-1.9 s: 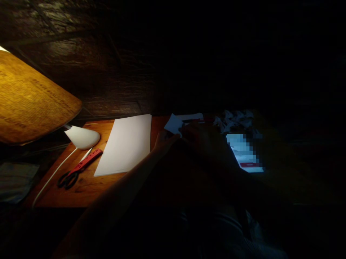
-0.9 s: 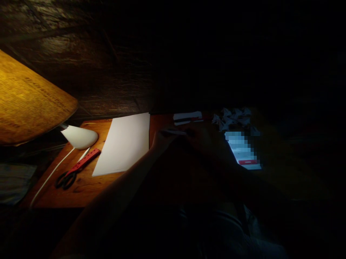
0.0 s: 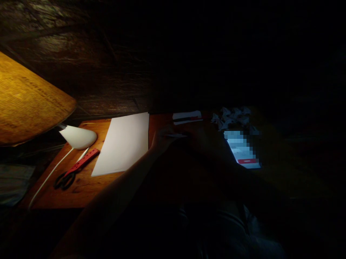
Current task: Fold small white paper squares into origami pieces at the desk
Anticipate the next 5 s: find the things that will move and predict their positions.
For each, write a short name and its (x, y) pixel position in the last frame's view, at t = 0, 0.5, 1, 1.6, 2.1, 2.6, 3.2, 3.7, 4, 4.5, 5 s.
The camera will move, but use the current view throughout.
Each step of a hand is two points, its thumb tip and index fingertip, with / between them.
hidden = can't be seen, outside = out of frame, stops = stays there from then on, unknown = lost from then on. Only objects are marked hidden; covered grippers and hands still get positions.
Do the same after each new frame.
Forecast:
small white origami paper: (176, 135) (177, 129) (177, 130) (178, 131) (178, 131) (178, 132) (179, 133) (179, 133) (180, 132) (181, 133) (183, 132)
left hand: (181, 136)/(174, 139) (175, 132)/(171, 129) (176, 138)/(176, 130) (177, 139)/(175, 134) (178, 140)/(175, 127) unknown
right hand: (181, 138)/(176, 136) (177, 135)/(180, 133) (184, 135)/(184, 134) (183, 131)/(185, 136) (185, 132)/(184, 133) (184, 132)/(185, 133) (187, 135)/(187, 134) stops

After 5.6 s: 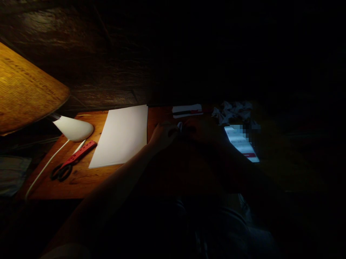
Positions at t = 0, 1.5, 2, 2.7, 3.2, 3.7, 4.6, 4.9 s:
small white origami paper: (180, 127) (181, 129) (182, 130) (181, 129) (181, 130) (180, 131) (180, 134) (180, 135)
left hand: (174, 132)/(178, 134) (174, 133)/(178, 135) (174, 132)/(180, 133) (174, 133)/(179, 135) (175, 134)/(179, 134) (176, 136)/(180, 126) (177, 135)/(182, 131) (177, 135)/(181, 132)

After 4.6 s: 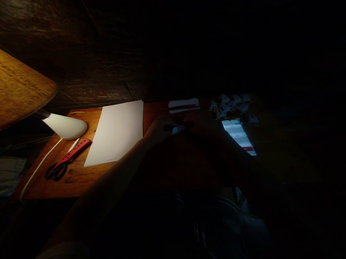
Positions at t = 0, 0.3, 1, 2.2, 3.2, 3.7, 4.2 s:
left hand: (174, 130)/(179, 127) (174, 130)/(178, 128) (172, 132)/(176, 129) (173, 132)/(174, 129) (169, 129)/(170, 129) (168, 127)/(172, 125) (171, 128)/(173, 128)

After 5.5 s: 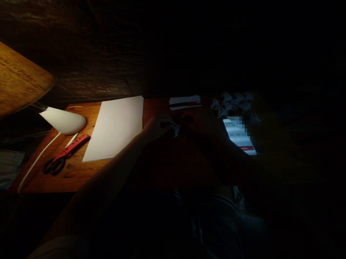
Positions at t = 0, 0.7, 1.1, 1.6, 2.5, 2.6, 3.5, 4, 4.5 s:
left hand: (173, 126)/(177, 127) (175, 128)/(176, 128) (176, 130)/(176, 130) (177, 134)/(177, 130) stops

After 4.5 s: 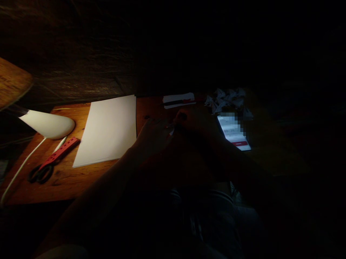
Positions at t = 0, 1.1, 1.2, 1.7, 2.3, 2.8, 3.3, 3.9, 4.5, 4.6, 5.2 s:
small white origami paper: (171, 129) (170, 127) (171, 126) (170, 121) (169, 120) (167, 121) (167, 121) (168, 122) (170, 122) (169, 122) (169, 119)
left hand: (170, 134)/(174, 128) (169, 130)/(169, 124) (169, 130)/(168, 124) (170, 123)/(168, 124) (171, 123)/(163, 125) (168, 124)/(167, 123) (168, 125)/(167, 126) (169, 126)/(165, 131) (169, 125)/(166, 132) (169, 125)/(166, 132) (167, 119)/(162, 129)
right hand: (173, 120)/(176, 120) (176, 123)/(176, 121) (175, 124)/(175, 120) (174, 120)/(174, 121) (170, 121)/(172, 124) (169, 123)/(172, 126) (170, 125)/(172, 126) (171, 124)/(172, 126) (173, 125)/(172, 128) (173, 125)/(172, 127) (172, 121)/(171, 124)

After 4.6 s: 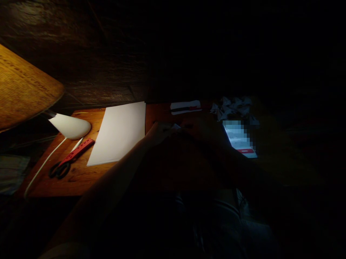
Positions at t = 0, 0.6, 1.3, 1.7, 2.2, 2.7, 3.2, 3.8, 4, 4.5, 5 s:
small white origami paper: (176, 127) (176, 124) (175, 121) (176, 120) (179, 124) (177, 128) (178, 129) (177, 131) (177, 131) (178, 130) (178, 127)
left hand: (176, 130)/(173, 137) (174, 125)/(169, 134) (173, 122)/(169, 133) (172, 121)/(171, 132) (176, 126)/(173, 134) (179, 129)/(175, 130) (180, 129)/(173, 131) (180, 131)/(172, 135) (180, 132)/(171, 135) (180, 130)/(174, 133) (175, 127)/(172, 129)
right hand: (180, 130)/(179, 132) (179, 127)/(178, 129) (180, 123)/(178, 127) (181, 121)/(179, 126) (177, 127)/(174, 127) (178, 131)/(175, 130) (177, 130)/(176, 130) (176, 133)/(176, 133) (176, 134)/(176, 134) (177, 133)/(176, 134) (172, 129)/(177, 132)

